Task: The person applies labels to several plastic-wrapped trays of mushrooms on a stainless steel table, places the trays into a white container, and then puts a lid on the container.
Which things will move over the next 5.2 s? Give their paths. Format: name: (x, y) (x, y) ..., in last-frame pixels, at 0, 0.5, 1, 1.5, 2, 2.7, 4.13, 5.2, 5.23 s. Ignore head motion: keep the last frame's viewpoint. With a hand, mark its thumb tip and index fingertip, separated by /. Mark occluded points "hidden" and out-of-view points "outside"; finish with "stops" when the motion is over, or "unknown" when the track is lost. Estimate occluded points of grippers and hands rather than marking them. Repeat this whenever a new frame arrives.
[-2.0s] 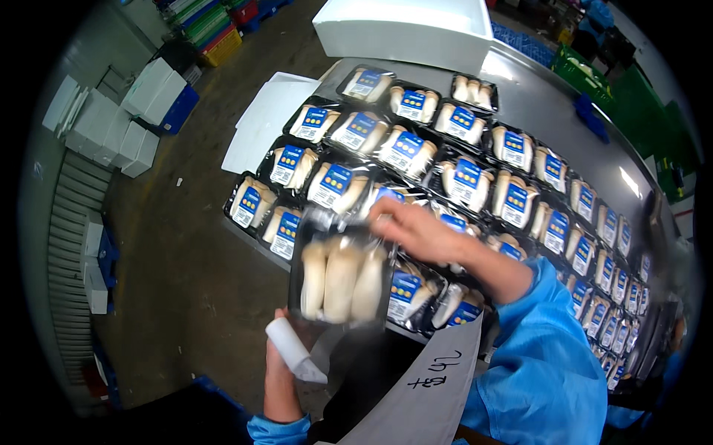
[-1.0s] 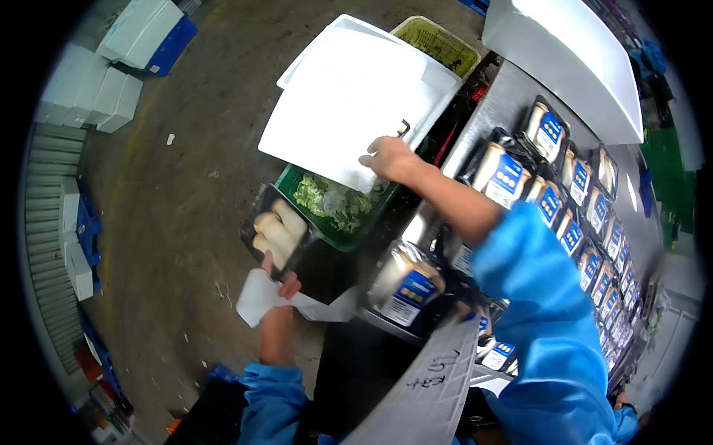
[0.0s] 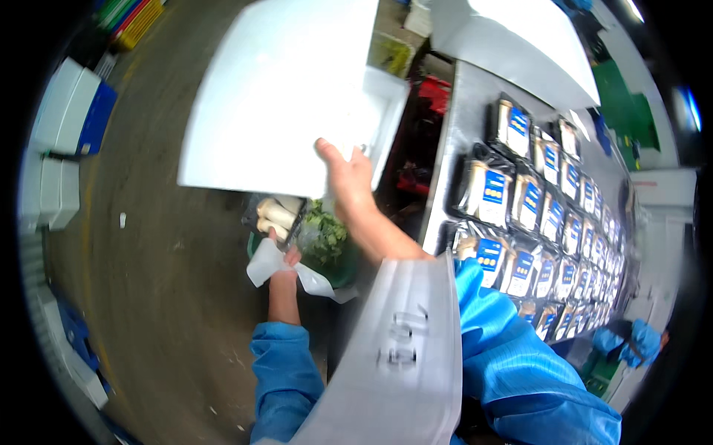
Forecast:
unlabeled black tray of mushrooms: (275, 216) (360, 102) (360, 102) (360, 102) (360, 102) (360, 102) hidden hidden hidden
unlabeled black tray of mushrooms: (568, 138) (568, 138) (568, 138) (563, 126) (483, 131) (365, 160) hidden hidden hidden
white foam lid: (284, 100) outside (593, 416) stops
white label backing paper strip: (273, 264) (307, 205) (289, 293) (317, 313) (345, 332) (345, 378) (406, 443) outside outside
left hand: (266, 228)/(286, 231) (316, 172)/(328, 181) (293, 274)/(303, 275) (313, 338)/(313, 338) (339, 353)/(337, 353) (330, 378)/(329, 373) (379, 420)/(380, 402) outside outside
right hand: (324, 142)/(328, 142) (556, 55)/(532, 44) (545, 88)/(529, 93) (563, 136)/(565, 135) (523, 145)/(522, 142) (340, 365)/(326, 335) outside outside outside

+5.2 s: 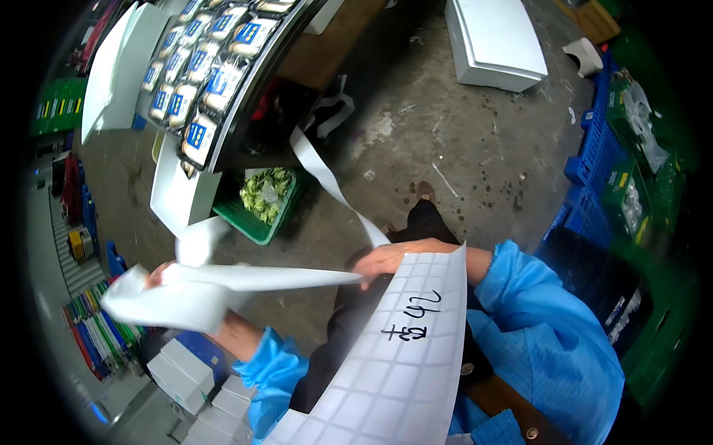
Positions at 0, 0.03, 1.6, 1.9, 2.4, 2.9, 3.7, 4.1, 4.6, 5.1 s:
white label backing paper strip: (189, 291) (177, 291) (361, 236) (322, 200) (390, 258) (385, 180) (400, 124) (399, 121) (400, 82) (451, 45)
left hand: (164, 281)/(162, 261) (161, 273)/(160, 249) (324, 232)/(317, 222) (315, 202)/(309, 192) (396, 253)/(392, 245) (409, 193)/(398, 172) (354, 162)/(373, 153) (401, 135)/(399, 128) (387, 62)/(403, 62) (431, 47)/(434, 38)
right hand: (377, 289)/(373, 284) (380, 289)/(379, 283) (444, 256)/(430, 245) (444, 252)/(428, 251) (425, 252)/(410, 241) (395, 182)/(389, 175) (421, 120)/(405, 120) (428, 142)/(424, 122) (441, 67)/(412, 87) (479, 32)/(476, 26)

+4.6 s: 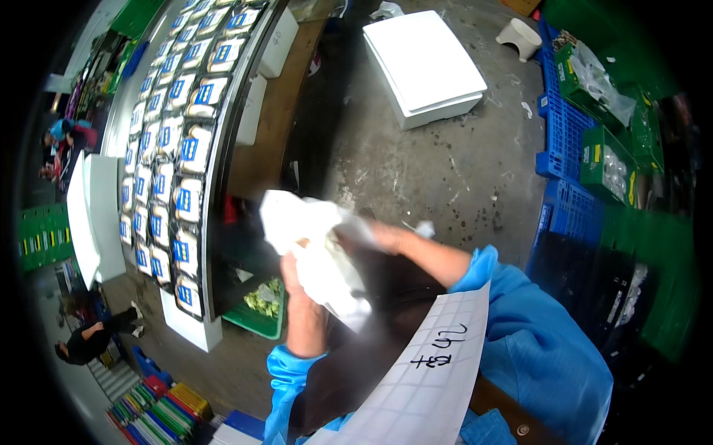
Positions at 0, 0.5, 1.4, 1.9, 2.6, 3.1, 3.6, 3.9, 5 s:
white label backing paper strip: (314, 247) (350, 181) (447, 42) (397, 15) outside hidden hidden hidden hidden
white foam box with stacked lids: (423, 67) (423, 67) (423, 67) (423, 67) (423, 67) (423, 67) (423, 67) (423, 72) (410, 95)
left hand: (294, 241)/(311, 224) (337, 180)/(338, 163) (451, 70)/(448, 52) (379, 8)/(392, 23) outside outside (362, 14)/(355, 13) (363, 32)/(357, 34) (359, 30)/(361, 33)
right hand: (348, 211)/(330, 234) (370, 163)/(367, 149) (461, 38)/(447, 39) (401, 8)/(400, 6) (376, 19)/(375, 24) (385, 50)/(383, 55) (472, 97)/(480, 102) (488, 89)/(493, 94) (485, 93)/(484, 96)

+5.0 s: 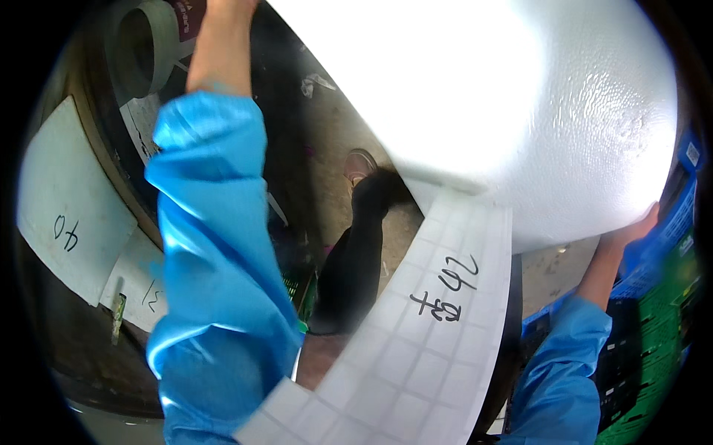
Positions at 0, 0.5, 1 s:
white foam box with stacked lids: (479, 100) (382, 120) (348, 145)
left hand: outside (238, 213)/(246, 192) (356, 266)/(373, 255)
right hand: (652, 205)/(645, 180) (633, 99)/(608, 78) (537, 161)/(526, 127)

